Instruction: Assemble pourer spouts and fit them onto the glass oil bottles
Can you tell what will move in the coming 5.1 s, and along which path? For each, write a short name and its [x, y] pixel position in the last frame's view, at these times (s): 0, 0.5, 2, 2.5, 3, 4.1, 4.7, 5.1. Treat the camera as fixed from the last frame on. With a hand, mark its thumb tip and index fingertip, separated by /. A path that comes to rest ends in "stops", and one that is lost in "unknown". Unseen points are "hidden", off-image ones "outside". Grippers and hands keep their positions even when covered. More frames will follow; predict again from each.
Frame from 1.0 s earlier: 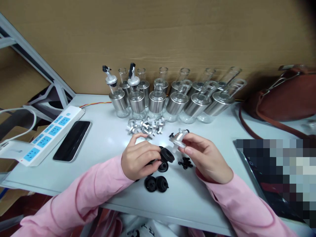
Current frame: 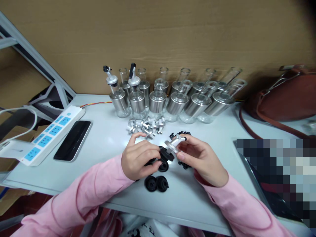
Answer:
black round stopper: [166, 155] [166, 154] [163, 161] [163, 161] [164, 161] [163, 155] [162, 160] [162, 162]
silver pourer spout with collar: [172, 145] [172, 146] [165, 150] [165, 150] [165, 151] [161, 148] [161, 151] [161, 153]
left hand: [160, 157]/[159, 158] [160, 156]/[159, 157] [162, 165]/[164, 151] [162, 164]/[165, 151] [162, 163]/[165, 153] [160, 160]/[157, 154] [160, 164]/[157, 158] [159, 167]/[155, 161]
right hand: [175, 153]/[174, 147] [174, 153]/[174, 148] [166, 166]/[167, 156] [167, 166]/[168, 157] [168, 164]/[170, 160] [168, 161]/[162, 146] [171, 164]/[161, 152] [170, 167]/[162, 158]

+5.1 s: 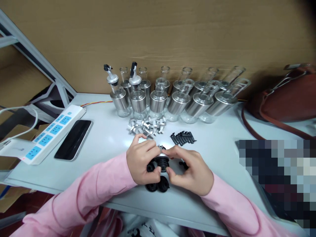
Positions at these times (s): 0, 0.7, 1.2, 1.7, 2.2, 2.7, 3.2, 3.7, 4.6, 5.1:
black round stopper: [163, 163] [162, 162] [165, 156] [164, 161] [159, 161] [163, 159] [162, 158] [161, 159] [159, 163] [159, 166]
silver pourer spout with collar: [162, 153] [162, 153] [165, 148] [166, 153] [163, 155] [166, 152] [167, 152] [166, 154] [164, 159] [164, 161]
black spout lever: hidden hidden hidden hidden hidden [185, 134] [176, 143] [176, 149] [171, 150] [171, 153]
left hand: [159, 167]/[156, 161] [158, 166]/[155, 162] [163, 159]/[165, 150] [169, 169]/[167, 155] [157, 162]/[165, 156] [168, 162]/[167, 155] [168, 162]/[171, 144] [164, 161]/[173, 141] [166, 166]/[173, 145] [168, 171]/[172, 145]
right hand: [171, 167]/[163, 158] [170, 165]/[166, 162] [166, 161]/[171, 153] [172, 160]/[173, 156] [187, 135]/[186, 135] [188, 131]/[186, 134] [178, 143]/[176, 142] [175, 145]/[174, 145] [174, 157]/[165, 152] [174, 159]/[166, 157]

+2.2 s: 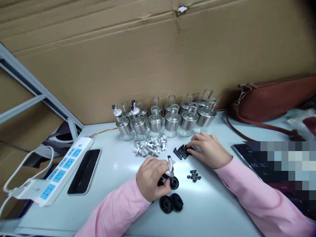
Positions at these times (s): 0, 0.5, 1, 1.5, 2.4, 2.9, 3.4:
black spout lever: hidden [185, 147] [178, 156] [179, 162] [175, 164] [176, 166] [178, 164]
left hand: [166, 177]/[171, 170] [176, 176]/[173, 169] [176, 175]/[174, 158] [173, 176]/[175, 155] [175, 180]/[176, 158] [177, 184]/[175, 159] [179, 184]/[174, 155]
right hand: [188, 148]/[187, 148] [186, 145]/[186, 147] [179, 156]/[179, 156] [177, 159]/[177, 159] [179, 169]/[171, 167] [179, 171]/[173, 171] [176, 170]/[174, 172]

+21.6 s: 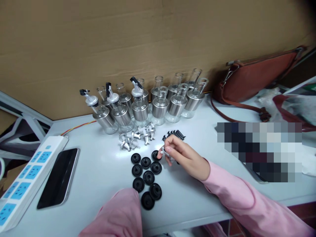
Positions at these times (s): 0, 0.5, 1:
bare silver pourer spout: [164, 152] [168, 157] [177, 157]
right hand: [165, 147]/[167, 151] [165, 148]/[168, 150] [174, 138]/[174, 143]

